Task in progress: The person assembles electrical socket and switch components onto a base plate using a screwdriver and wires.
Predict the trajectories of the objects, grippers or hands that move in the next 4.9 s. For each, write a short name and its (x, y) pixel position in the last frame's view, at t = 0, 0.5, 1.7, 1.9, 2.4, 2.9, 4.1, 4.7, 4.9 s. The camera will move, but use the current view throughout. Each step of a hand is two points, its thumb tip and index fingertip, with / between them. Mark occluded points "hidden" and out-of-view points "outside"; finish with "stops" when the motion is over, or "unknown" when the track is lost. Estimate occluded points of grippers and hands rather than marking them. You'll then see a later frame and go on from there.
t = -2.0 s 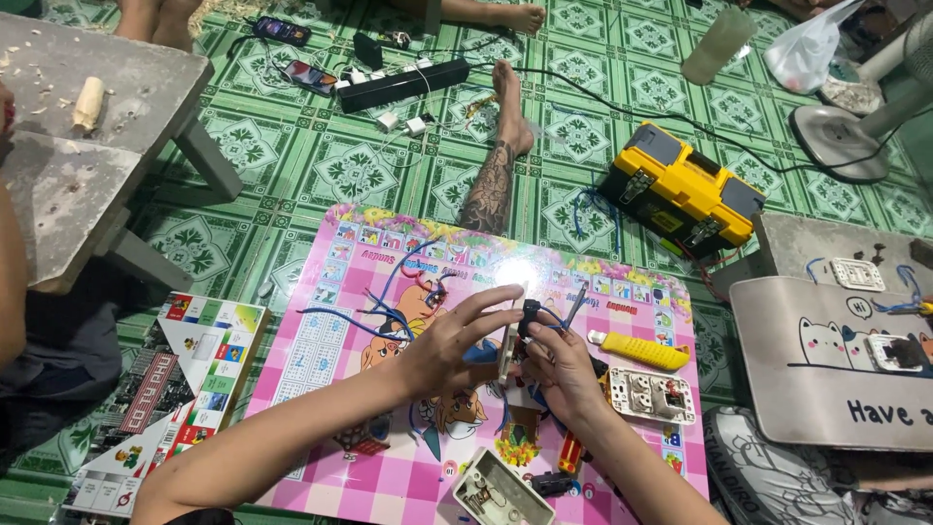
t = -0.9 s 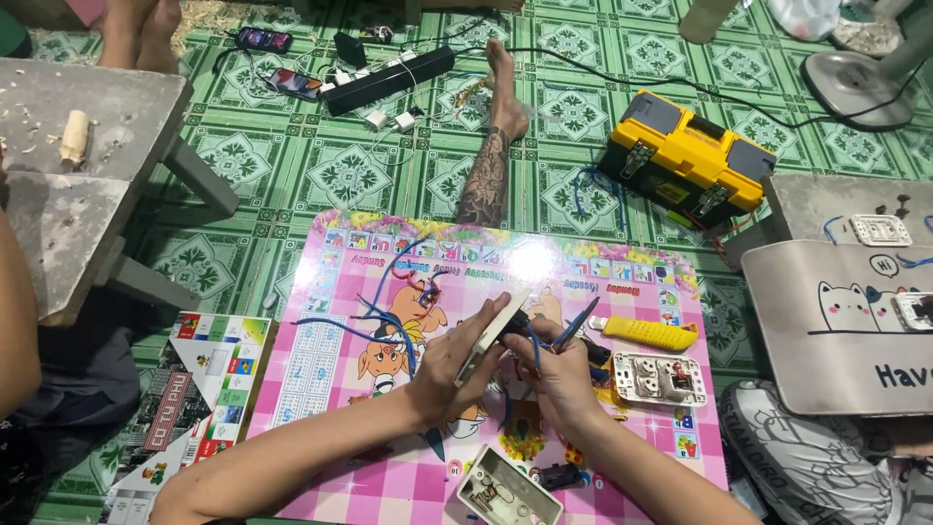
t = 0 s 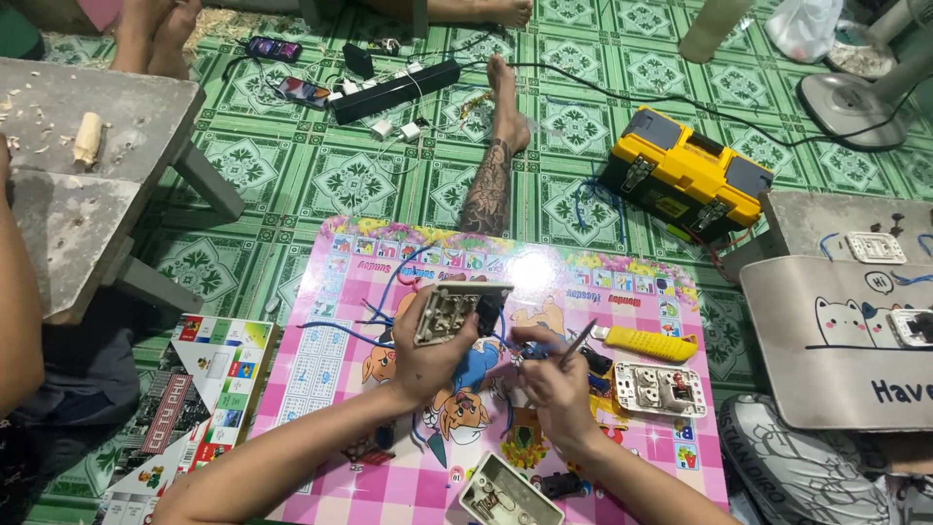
beige socket plate with black switch and blue wires: (461, 314) (476, 321) (438, 297) (438, 300) (451, 314) (451, 314) (473, 336) (484, 346) (483, 346)
metal screwdriver shaft: (574, 346) (586, 333) (596, 314) (587, 330) (574, 354) (560, 374) (598, 351) (587, 427) (566, 441)
left hand: (476, 320)/(459, 309) (492, 330)/(484, 297) (455, 311)/(453, 312) (459, 310)/(453, 317) (462, 332)/(462, 316) (460, 334)/(460, 320) (485, 354)/(480, 354) (491, 365)/(492, 365) (491, 365)/(492, 363)
right hand: (523, 368)/(512, 340) (525, 342)/(532, 306) (577, 315)/(540, 326) (587, 315)/(543, 343) (536, 374)/(533, 354) (516, 382)/(523, 374) (577, 346)/(587, 348) (528, 391)/(531, 388) (513, 399)/(515, 389)

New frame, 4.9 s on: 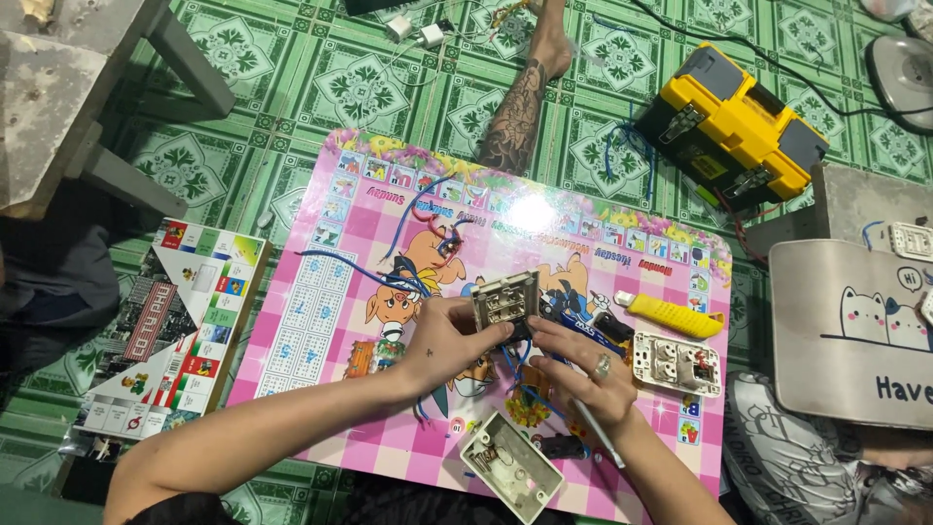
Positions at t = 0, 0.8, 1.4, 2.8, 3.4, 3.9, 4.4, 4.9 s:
beige socket plate with black switch and blue wires: (506, 305) (504, 298) (502, 292) (508, 299) (509, 298) (510, 301) (503, 295) (520, 338)
metal screwdriver shaft: (588, 420) (578, 375) (585, 373) (578, 364) (573, 374) (571, 376) (624, 368) (632, 331)
right hand: (533, 367)/(538, 358) (544, 367)/(556, 352) (567, 358)/(556, 349) (568, 367)/(568, 355) (559, 373)/(566, 350) (553, 382)/(566, 366) (601, 359)/(606, 355) (622, 333)/(612, 323)

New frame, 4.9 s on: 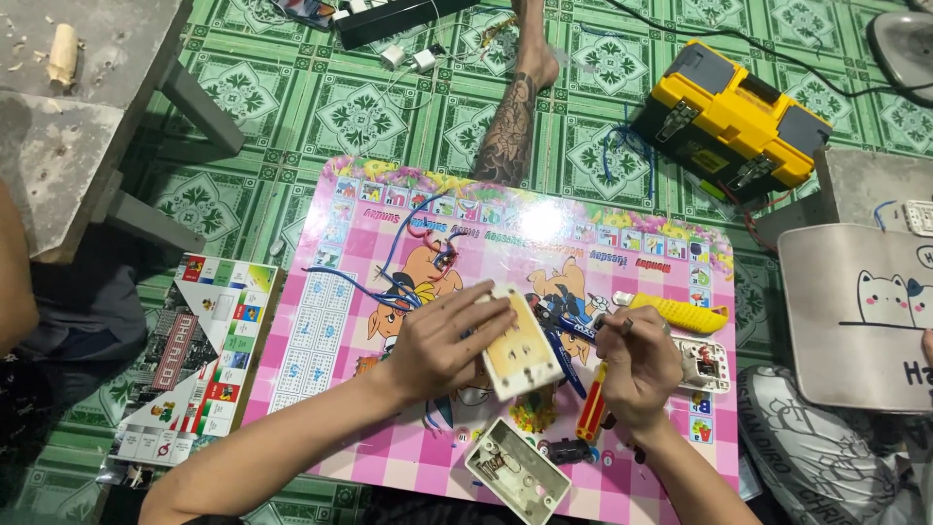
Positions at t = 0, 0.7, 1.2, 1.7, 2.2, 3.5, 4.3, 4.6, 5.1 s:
beige socket plate with black switch and blue wires: (516, 344) (474, 286) (494, 296) (500, 309) stops
metal screwdriver shaft: (624, 330) (593, 319) (545, 377) (518, 384) (538, 390) (728, 434) (706, 428) stops
left hand: (507, 343)/(518, 319) (484, 296)/(470, 309) (490, 306)/(472, 257) (479, 300)/(495, 258) (391, 260)/(399, 225) (442, 391)/(459, 379) (546, 400)/(554, 410) (557, 406)/(567, 408) (543, 403)/(555, 402)
right hand: (615, 332)/(604, 322) (584, 323)/(578, 318) (539, 364)/(543, 361) (523, 369)/(524, 357) (526, 372)/(528, 364) (705, 375)/(720, 380) (704, 371)/(709, 375) stops

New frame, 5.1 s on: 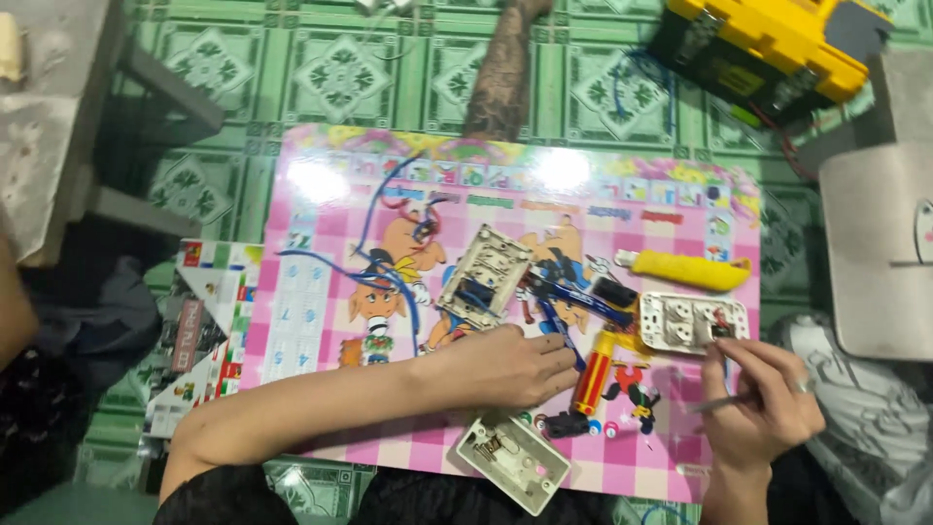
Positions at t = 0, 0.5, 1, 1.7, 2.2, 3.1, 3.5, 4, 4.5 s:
metal screwdriver shaft: (725, 401) (726, 395) (738, 407) (698, 456) (722, 437) (697, 422) (658, 391) (771, 420) (771, 426)
beige plastic back box: (512, 462) (512, 462) (512, 462) (512, 462) (404, 371) (362, 351) (402, 362) stops
left hand: (543, 375)/(555, 373) (530, 367)/(537, 364) (531, 367)/(538, 356) (473, 481)/(521, 417) (393, 407)/(390, 340) (343, 381)/(346, 314) (471, 332)/(445, 244) (452, 260)/(447, 248) (445, 273)/(439, 263)
right hand: (724, 340)/(723, 343) (722, 335)/(728, 337) (717, 325)/(730, 321) (691, 387)/(669, 381) (705, 375)/(692, 366) (678, 362)/(674, 351) (665, 330)/(644, 332) (772, 361)/(759, 346) (766, 363)/(756, 350)

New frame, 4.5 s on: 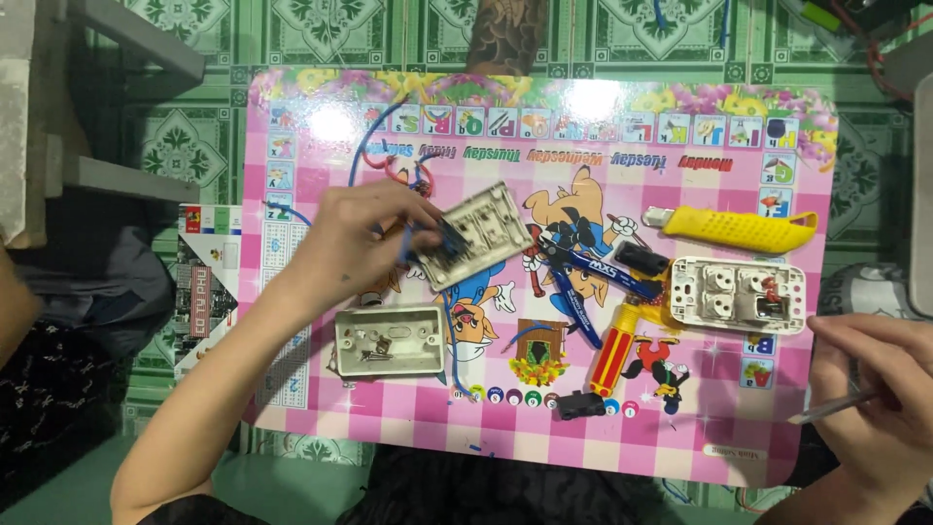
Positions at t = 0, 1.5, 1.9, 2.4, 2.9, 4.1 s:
beige socket plate with black switch and blue wires: (472, 236) (491, 237) stops
metal screwdriver shaft: (831, 407) (567, 394) (559, 396) (546, 410) (543, 407) (533, 404)
left hand: (443, 240)/(435, 229) (363, 181)/(358, 182) (304, 208)/(316, 197) (391, 272)/(380, 258) (372, 270)/(373, 254) (489, 225)/(524, 205)
right hand: (832, 333)/(821, 319) (567, 363)/(552, 349) (560, 365)/(544, 351) (554, 364)/(535, 357) (557, 350)/(544, 356) (548, 349)/(551, 363)

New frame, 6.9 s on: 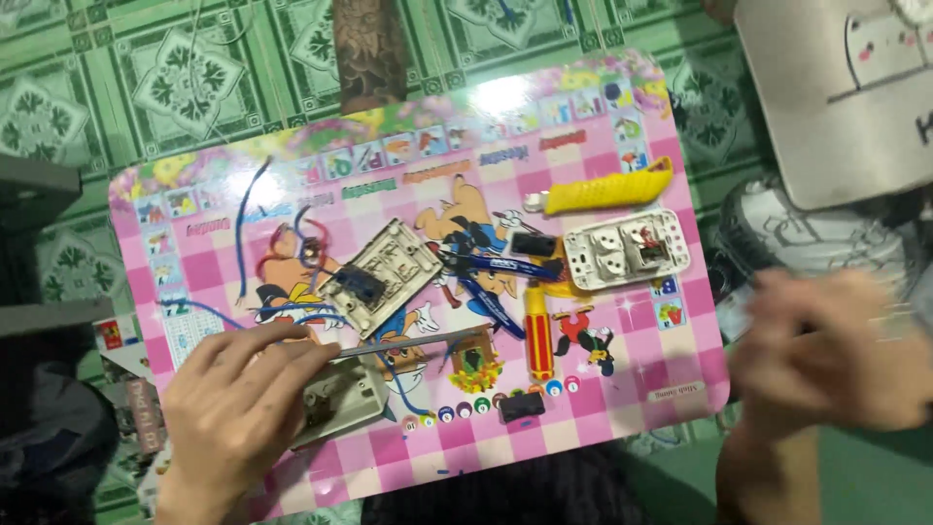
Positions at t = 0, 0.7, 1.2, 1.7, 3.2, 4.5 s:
metal screwdriver shaft: (408, 343) (374, 358) (414, 365) (446, 381) stops
blue-handled cutting pliers: (493, 277) (480, 275) (462, 261) (502, 232) (448, 268) (448, 268)
short blue wire piece: (464, 338) (464, 338) (464, 338) (464, 338) (480, 301) hidden
left hand: (310, 370)/(333, 350) (350, 362)/(374, 341) (386, 359)/(404, 343) (424, 337)/(427, 330) (459, 320)/(449, 311) (380, 347)/(354, 323)
right hand: (803, 280)/(776, 286) (482, 278)/(488, 270) (462, 309)/(482, 273) (545, 240)/(542, 244) (480, 308)/(484, 305) (517, 274)/(519, 274)

